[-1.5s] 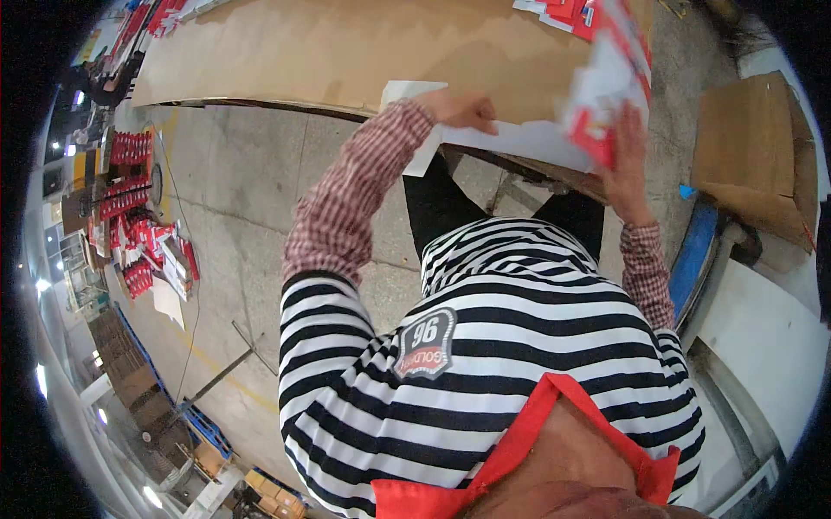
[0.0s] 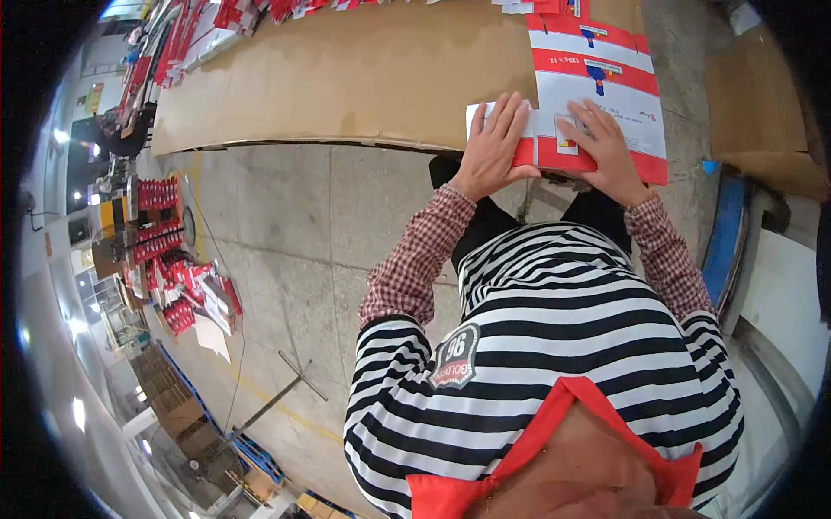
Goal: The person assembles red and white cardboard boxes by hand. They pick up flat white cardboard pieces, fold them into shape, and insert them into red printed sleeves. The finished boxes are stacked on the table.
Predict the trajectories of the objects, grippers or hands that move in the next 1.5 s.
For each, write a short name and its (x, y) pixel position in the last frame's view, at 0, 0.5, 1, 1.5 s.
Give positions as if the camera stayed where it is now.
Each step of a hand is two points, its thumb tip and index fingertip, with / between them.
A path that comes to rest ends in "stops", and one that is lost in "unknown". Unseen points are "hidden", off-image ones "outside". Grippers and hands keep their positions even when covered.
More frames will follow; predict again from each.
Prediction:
red and white printed cardboard box: (591, 114) (593, 113) (663, 105) (616, 40)
left hand: (544, 178)/(524, 104) (538, 120)/(539, 90) (593, 150)/(572, 101) (445, 110)/(422, 97)
right hand: (570, 169)/(561, 118) (644, 157)/(648, 137) (653, 172)/(666, 153) (634, 38)/(638, 25)

